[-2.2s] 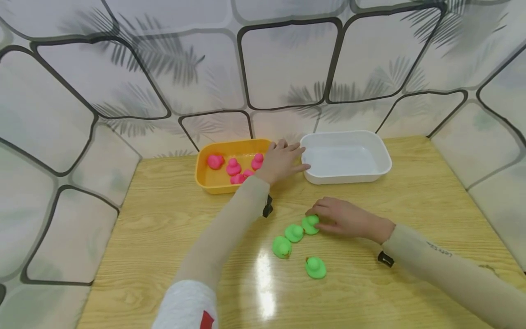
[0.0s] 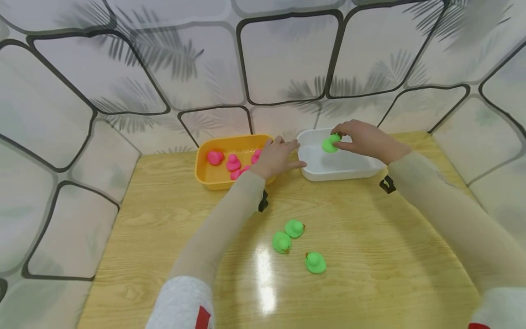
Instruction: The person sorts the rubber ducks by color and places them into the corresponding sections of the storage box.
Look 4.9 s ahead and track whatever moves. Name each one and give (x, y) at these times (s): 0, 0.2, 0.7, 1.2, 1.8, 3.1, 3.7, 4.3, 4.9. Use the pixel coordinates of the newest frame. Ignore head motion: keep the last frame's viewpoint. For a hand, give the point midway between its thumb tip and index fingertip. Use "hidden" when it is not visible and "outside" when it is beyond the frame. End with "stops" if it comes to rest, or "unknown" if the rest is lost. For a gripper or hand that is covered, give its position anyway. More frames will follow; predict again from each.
green rubber duck: (295, 228) (295, 228) (295, 228) (295, 228) (295, 228) (296, 229) (307, 222) (323, 203) (334, 173)
right hand: (333, 143) (332, 143) (333, 148) (331, 162) (314, 199) (297, 230) (309, 221) (326, 203) (336, 175)

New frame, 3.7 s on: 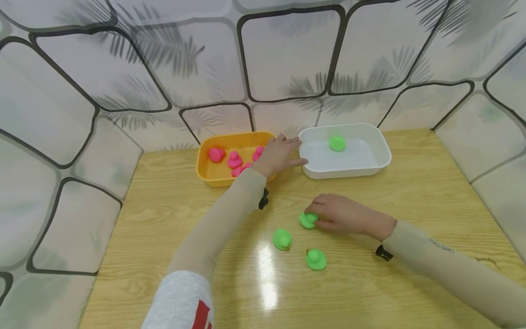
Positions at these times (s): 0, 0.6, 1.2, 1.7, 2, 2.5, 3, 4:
green rubber duck: (308, 219) (324, 200) (335, 171) (337, 151) (336, 147) (337, 148) (350, 155) (350, 155)
right hand: (310, 219) (326, 201) (338, 172) (339, 153) (339, 147) (338, 148) (342, 152) (330, 191)

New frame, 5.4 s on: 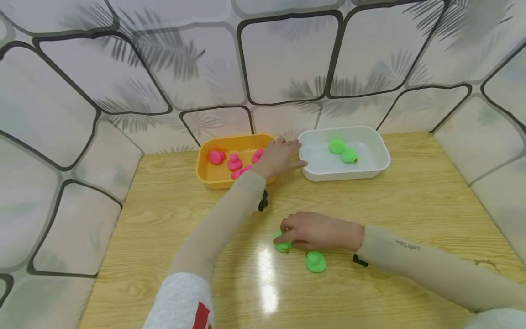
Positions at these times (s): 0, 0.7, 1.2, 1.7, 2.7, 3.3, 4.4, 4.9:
green rubber duck: (282, 242) (298, 232) (313, 223) (330, 200) (353, 156) (347, 167) stops
right hand: (284, 244) (299, 233) (314, 222) (332, 200) (354, 155) (354, 165) (332, 207) (321, 232)

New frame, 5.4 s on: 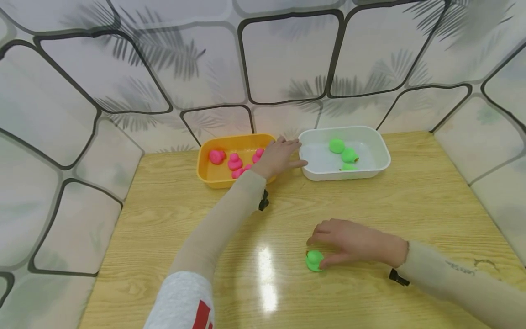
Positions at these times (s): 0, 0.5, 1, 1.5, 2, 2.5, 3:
green rubber duck: (315, 260) (315, 260) (316, 260) (322, 242) (333, 196) (342, 158) (334, 163)
right hand: (314, 255) (311, 262) (311, 259) (319, 240) (331, 194) (339, 156) (336, 150)

